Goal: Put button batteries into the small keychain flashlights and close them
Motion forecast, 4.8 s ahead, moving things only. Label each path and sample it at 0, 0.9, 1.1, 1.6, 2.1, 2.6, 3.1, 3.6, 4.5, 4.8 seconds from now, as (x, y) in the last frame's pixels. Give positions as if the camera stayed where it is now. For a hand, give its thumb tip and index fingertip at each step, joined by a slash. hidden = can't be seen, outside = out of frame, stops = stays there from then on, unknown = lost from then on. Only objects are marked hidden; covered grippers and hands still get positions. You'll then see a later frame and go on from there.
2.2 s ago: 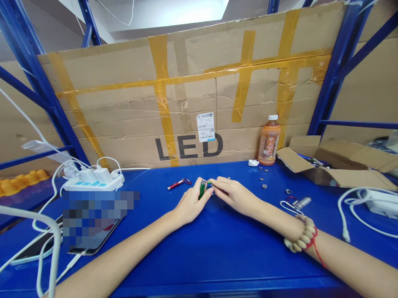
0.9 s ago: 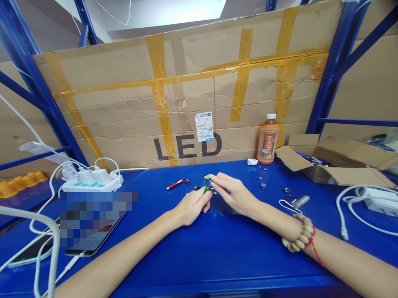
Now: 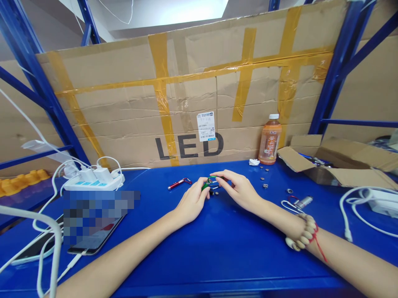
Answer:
green flashlight body: (205, 186) hidden hidden hidden (137, 223) (137, 223) (146, 220) (213, 191) (204, 193) (204, 191)
left hand: (208, 187)/(212, 186) (193, 189)/(206, 181) (190, 193)/(203, 184) (186, 194)/(199, 185) (195, 191)/(201, 187) (202, 194)/(208, 191) (151, 217)/(146, 218) (220, 192)/(214, 193) (211, 191)/(206, 200) (207, 187)/(204, 198)
right hand: (218, 180)/(210, 176) (217, 193)/(207, 190) (217, 193)/(208, 191) (214, 200)/(208, 200) (217, 197)/(210, 197) (222, 192)/(216, 195) (223, 188)/(215, 187) (228, 181)/(222, 180) (216, 176)/(213, 173) (217, 178)/(219, 179)

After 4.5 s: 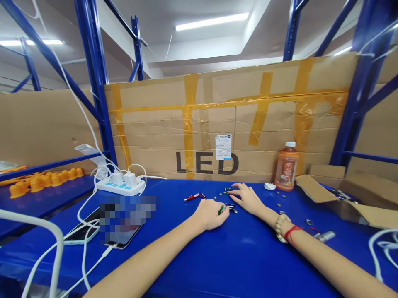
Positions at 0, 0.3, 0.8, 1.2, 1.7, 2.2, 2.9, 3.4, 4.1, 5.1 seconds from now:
green flashlight body: (222, 209) (222, 208) (220, 206) (222, 208) (222, 207) (213, 197) stops
green flashlight cap with keychain clip: (228, 190) (228, 190) (233, 196) (233, 192) (233, 188) (233, 183) (219, 191) (223, 195) (217, 196) (221, 195)
left hand: (229, 209)/(223, 218) (225, 204)/(221, 215) (224, 202)/(221, 212) (227, 205)/(221, 213) (227, 204)/(222, 214) (223, 192)/(223, 197) (221, 187)/(222, 199) (222, 191)/(224, 198) (222, 190)/(216, 202) (226, 194)/(224, 196)
right hand: (233, 195)/(230, 191) (234, 197)/(235, 198) (235, 199)/(237, 202) (239, 197)/(238, 197) (238, 196)/(237, 196) (237, 185)/(233, 182) (223, 194)/(220, 193) (225, 195)/(222, 193) (220, 199)/(216, 193) (226, 194)/(218, 187)

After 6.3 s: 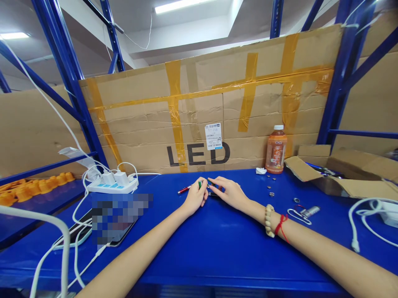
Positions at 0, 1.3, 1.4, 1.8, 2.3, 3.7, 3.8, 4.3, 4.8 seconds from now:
left hand: (209, 179)/(208, 187) (216, 186)/(213, 190) (217, 187)/(212, 191) (216, 184)/(211, 192) (213, 181)/(210, 188) (214, 184)/(211, 190) (214, 183)/(213, 188) (215, 182)/(213, 185) (218, 186)/(215, 188)

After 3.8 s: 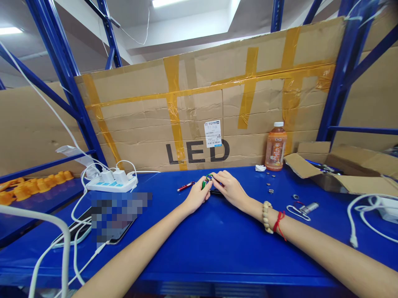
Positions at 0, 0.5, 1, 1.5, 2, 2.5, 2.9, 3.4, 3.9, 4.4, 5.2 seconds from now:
green flashlight cap with keychain clip: (210, 178) (210, 176) (209, 177) (223, 179) (216, 182) stops
silver button battery: hidden hidden hidden hidden hidden hidden (222, 183) (220, 177) (218, 172) (206, 183) hidden
left hand: (214, 181)/(212, 185) (214, 179)/(213, 182) (217, 184)/(214, 185) (207, 184)/(208, 185) (207, 187)/(207, 191) (207, 181)/(207, 180) (209, 180)/(210, 182) (209, 181)/(209, 182) (208, 182)/(204, 189) (208, 188)/(206, 190) (205, 190)/(205, 189)
right hand: (212, 180)/(208, 179) (213, 179)/(208, 177) (214, 178)/(208, 179) (225, 178)/(221, 177) (216, 184)/(213, 179) (220, 180)/(217, 178) (224, 182)/(222, 183) (223, 182)/(223, 185) (220, 175)/(218, 175) (210, 184)/(207, 183) (210, 187)/(206, 185)

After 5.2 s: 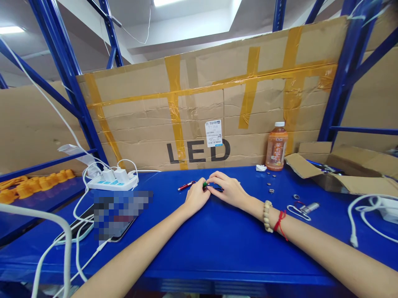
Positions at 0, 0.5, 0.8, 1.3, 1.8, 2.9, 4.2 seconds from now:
left hand: (206, 189)/(206, 189) (216, 187)/(204, 193) (216, 190)/(204, 193) (207, 192)/(203, 193) stops
right hand: (210, 187)/(207, 184) (216, 181)/(215, 177) (214, 185)/(212, 177) (211, 193)/(208, 181) (214, 187)/(207, 182) (214, 187)/(213, 180) (215, 187)/(213, 179)

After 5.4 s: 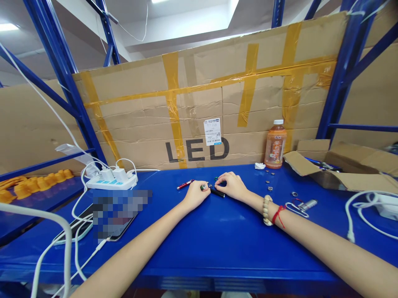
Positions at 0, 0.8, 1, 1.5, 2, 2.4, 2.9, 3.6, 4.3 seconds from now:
green flashlight body: (203, 187) (203, 187) (203, 187) (202, 187) (200, 185) (193, 182) (193, 182) (196, 183) (197, 184)
silver button battery: (216, 185) (205, 182) (206, 182) hidden hidden hidden hidden hidden hidden
left hand: (208, 189)/(202, 192) (207, 187)/(203, 192) (207, 188)/(205, 193) (206, 190)/(207, 194) (205, 187)/(202, 190) (199, 182)/(194, 185) (200, 183)/(196, 186) (202, 184)/(197, 187) (203, 185)/(199, 188)
right hand: (217, 186)/(216, 187) (208, 184)/(206, 183) (208, 184)/(206, 182) (207, 189)/(205, 189) (207, 191)/(201, 184) (208, 194)/(203, 173) (207, 193)/(203, 176) (217, 182)/(214, 181) (218, 186)/(216, 186)

